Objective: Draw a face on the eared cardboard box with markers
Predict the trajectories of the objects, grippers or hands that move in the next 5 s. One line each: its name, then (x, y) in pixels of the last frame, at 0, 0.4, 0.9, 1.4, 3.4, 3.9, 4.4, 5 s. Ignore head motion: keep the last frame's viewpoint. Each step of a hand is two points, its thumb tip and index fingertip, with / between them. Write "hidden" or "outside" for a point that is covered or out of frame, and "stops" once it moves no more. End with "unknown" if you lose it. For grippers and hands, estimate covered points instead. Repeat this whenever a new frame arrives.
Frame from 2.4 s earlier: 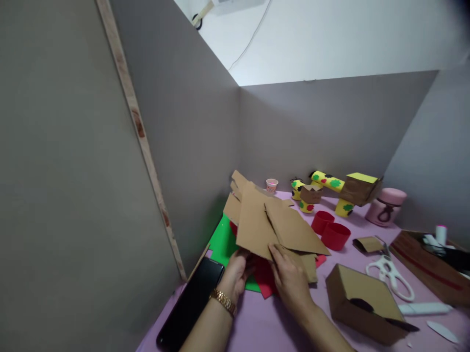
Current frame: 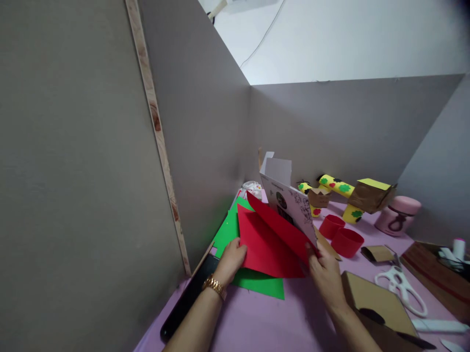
large flattened cardboard sheets: (289, 203) (280, 209) (273, 211) (260, 221) (288, 202) (288, 200) (287, 205) (279, 207)
red paper sheets: (272, 240) (275, 244) (263, 242) (317, 268) (279, 211) (280, 211) (279, 210) (272, 213)
green paper sheet: (235, 244) (239, 236) (230, 237) (232, 240) (268, 220) stops
black paper rectangle: hidden hidden hidden hidden (243, 235) (242, 236) (238, 235) (233, 234)
yellow paper scrap: hidden hidden hidden hidden (232, 227) hidden hidden (224, 212)
left hand: (250, 239)/(248, 237) (262, 307)/(260, 252) (260, 275)/(260, 268) (277, 255)/(276, 246) (236, 238)/(231, 233) (238, 236)/(234, 232) unknown
right hand: (305, 245)/(296, 236) (299, 249)/(292, 239) (296, 257)/(289, 241) (296, 277)/(282, 250) (305, 254)/(297, 241) (306, 254)/(297, 243) (307, 255)/(298, 237) (303, 262)/(294, 238)

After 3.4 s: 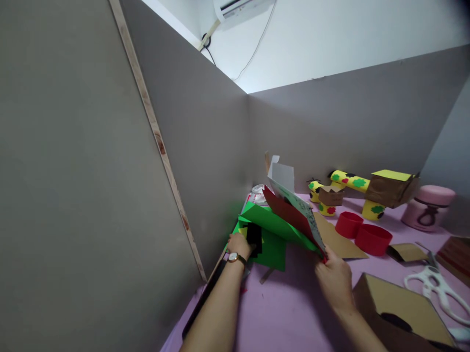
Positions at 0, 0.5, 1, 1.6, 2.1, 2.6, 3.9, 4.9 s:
large flattened cardboard sheets: (295, 203) (295, 201) (295, 206) (286, 208) (288, 208) (287, 209) (281, 208) (265, 234)
red paper sheets: (288, 213) (292, 211) (296, 210) (290, 213) (294, 214) (293, 214) (289, 218) (346, 290)
green paper sheet: (273, 223) (272, 223) (270, 222) (267, 221) (270, 222) (271, 223) (264, 227) (233, 259)
black paper rectangle: (254, 239) (253, 240) (249, 239) (244, 238) (246, 242) (245, 241) outside outside
white paper scrap: hidden hidden (261, 272) (261, 272) (261, 272) (261, 272) (274, 272) (281, 323)
yellow paper scrap: (243, 232) hidden hidden (234, 217) (241, 221) (238, 221) (255, 222) hidden
right hand: (317, 255)/(309, 242) (318, 256)/(309, 244) (320, 257)/(309, 239) (316, 264)/(305, 240) (317, 261)/(306, 239) (317, 261)/(306, 240) (316, 268)/(303, 240) (277, 273)/(277, 259)

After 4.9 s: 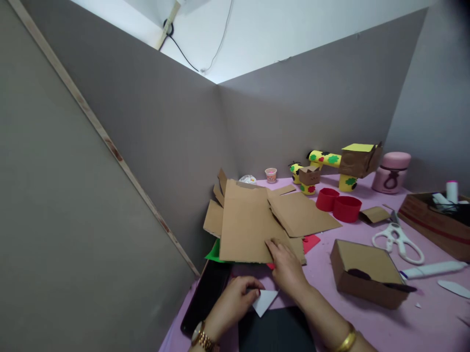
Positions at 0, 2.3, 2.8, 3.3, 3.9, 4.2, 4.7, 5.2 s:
black paper rectangle: (273, 331) hidden (356, 335) outside outside outside hidden hidden
white paper scrap: (264, 300) hidden (255, 285) stops
tiny cardboard circle: hidden hidden (351, 316) (351, 316) (353, 321) outside outside hidden
right hand: (264, 256)/(263, 244) outside outside outside (346, 321)/(344, 307) outside unknown

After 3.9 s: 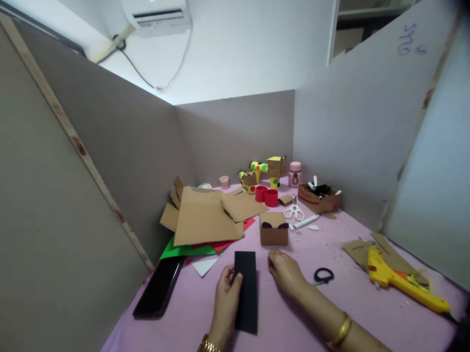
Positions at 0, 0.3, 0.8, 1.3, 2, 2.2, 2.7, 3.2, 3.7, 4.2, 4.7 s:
black paper rectangle: (245, 291) (256, 304) outside outside outside outside outside outside outside outside outside
tiny cardboard circle: (269, 266) (271, 269) (291, 322) (300, 351) outside outside outside outside outside outside outside
left hand: (243, 271)/(242, 268) (254, 282)/(252, 280) (307, 343)/(301, 338) outside outside outside outside outside outside outside outside
right hand: (264, 265)/(265, 259) (270, 266)/(269, 271) (292, 318)/(294, 324) outside outside outside outside outside outside outside (332, 347)/outside

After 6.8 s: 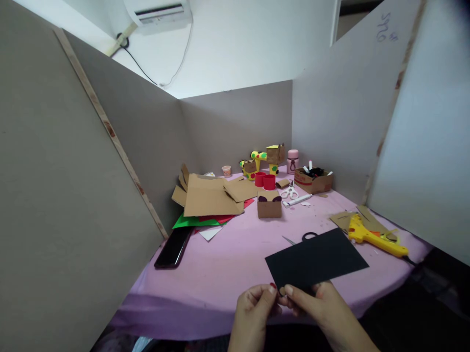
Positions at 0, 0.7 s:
black paper rectangle: (316, 260) (307, 263)
left hand: (279, 283)/(287, 302) (280, 291)/(276, 306)

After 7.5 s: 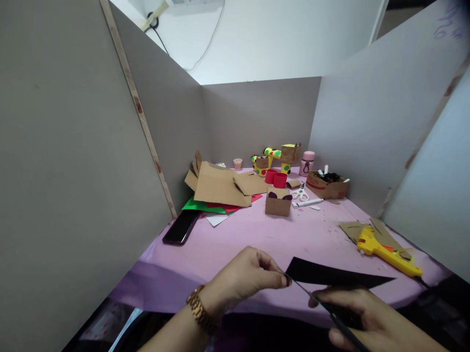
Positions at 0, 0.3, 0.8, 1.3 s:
black paper rectangle: (330, 275) (295, 256) stops
black-handled scissors: (316, 299) (305, 278) (305, 259) (305, 261)
tiny cardboard circle: (287, 281) (282, 262) (292, 271) (294, 277)
left hand: (291, 284)/(286, 288) (286, 266)/(283, 269) (295, 273)/(291, 278) (298, 279)/(296, 283)
right hand: (327, 334)/(310, 301) (307, 301)/(299, 291) (291, 272)/(289, 254) (293, 280)/(291, 259)

